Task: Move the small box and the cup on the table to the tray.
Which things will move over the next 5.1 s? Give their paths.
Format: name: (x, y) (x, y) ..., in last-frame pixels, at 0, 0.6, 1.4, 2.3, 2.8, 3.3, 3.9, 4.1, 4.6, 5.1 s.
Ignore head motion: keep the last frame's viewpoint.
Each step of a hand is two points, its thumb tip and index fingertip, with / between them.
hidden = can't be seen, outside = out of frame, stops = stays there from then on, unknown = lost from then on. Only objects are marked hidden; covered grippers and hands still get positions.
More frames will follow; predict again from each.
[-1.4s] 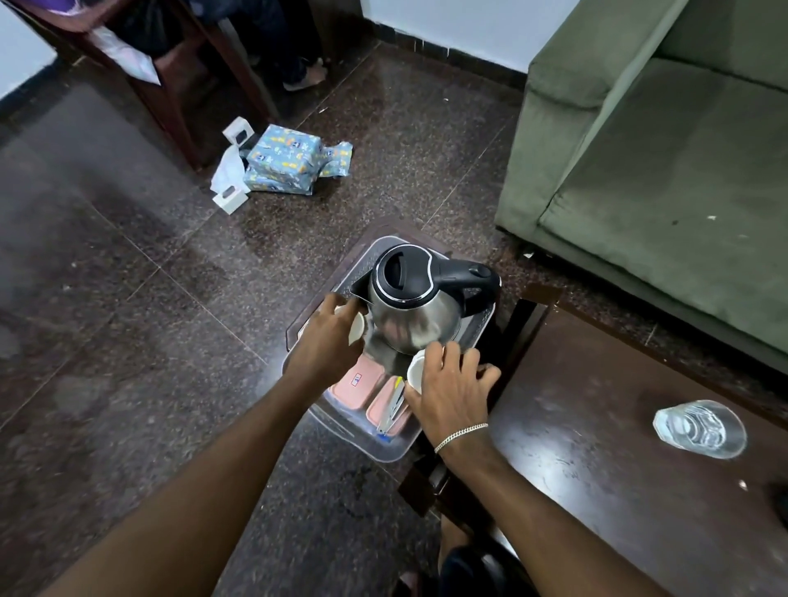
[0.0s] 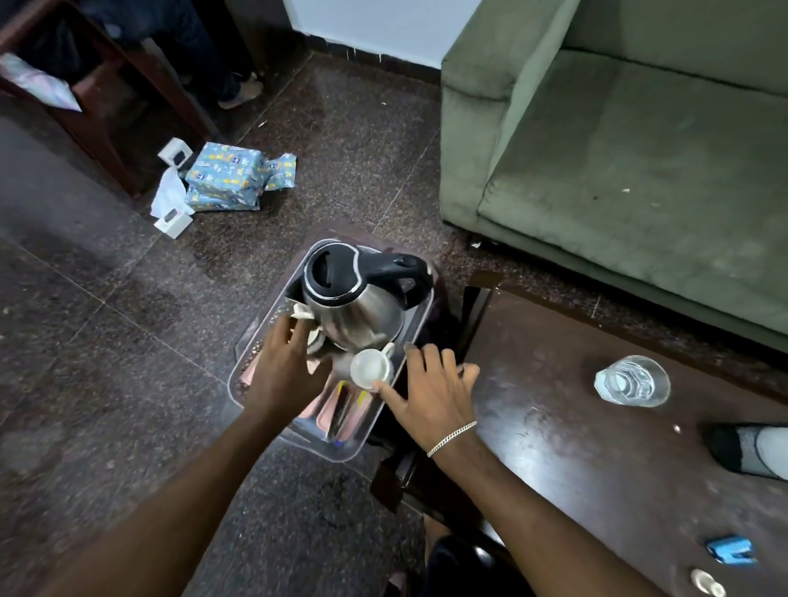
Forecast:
small cream container: (707, 582) (728, 595) outside (445, 386) (294, 392) (292, 401) stops
small purple container: hidden outside outside (478, 381) (320, 379) (313, 378) stops
blue clip: (731, 550) (731, 550) (731, 550) (731, 550) (731, 550) (731, 550) (731, 550) (731, 550) (739, 553) (685, 508)
left hand: (327, 360)/(314, 330) (638, 486)/(636, 435) outside/(721, 584) (444, 393)/(438, 384) (296, 400)/(290, 391) (300, 410)/(283, 382) (567, 442)/(553, 407) (668, 501)/(655, 465) (736, 569)/(724, 535) (678, 511)/(669, 493)
right hand: (378, 381)/(411, 354) (659, 505)/(681, 490) outside (482, 390)/(474, 377) (324, 382)/(320, 369) (327, 386)/(315, 362) (651, 489)/(649, 459) (765, 552)/(747, 516) (753, 581)/(737, 534) (699, 531)/(694, 501)

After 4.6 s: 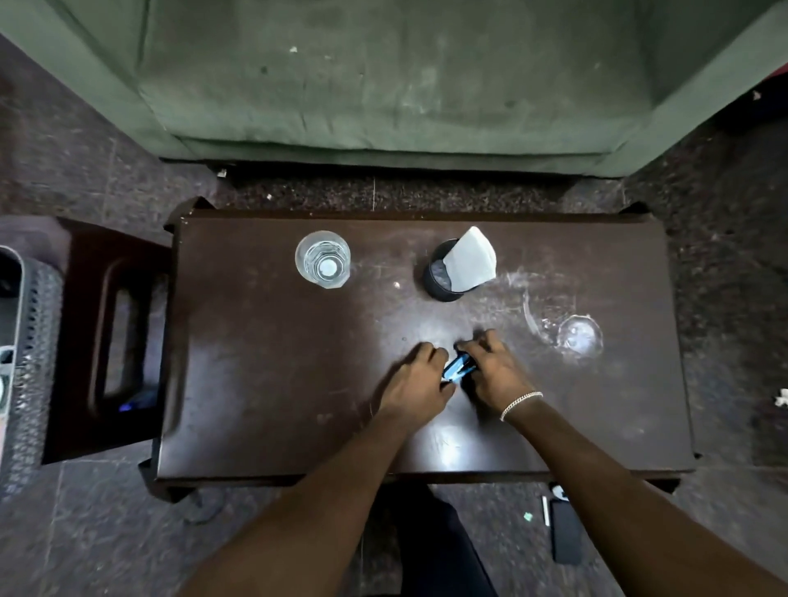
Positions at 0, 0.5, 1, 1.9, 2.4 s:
blue clip: (458, 368) (392, 358) (93, 374) outside outside
left hand: (453, 384)/(444, 361) (379, 366)/(376, 352) (75, 396)/(73, 374) outside outside
right hand: (473, 385)/(459, 352) (410, 372)/(404, 347) (123, 377)/(110, 355) outside outside

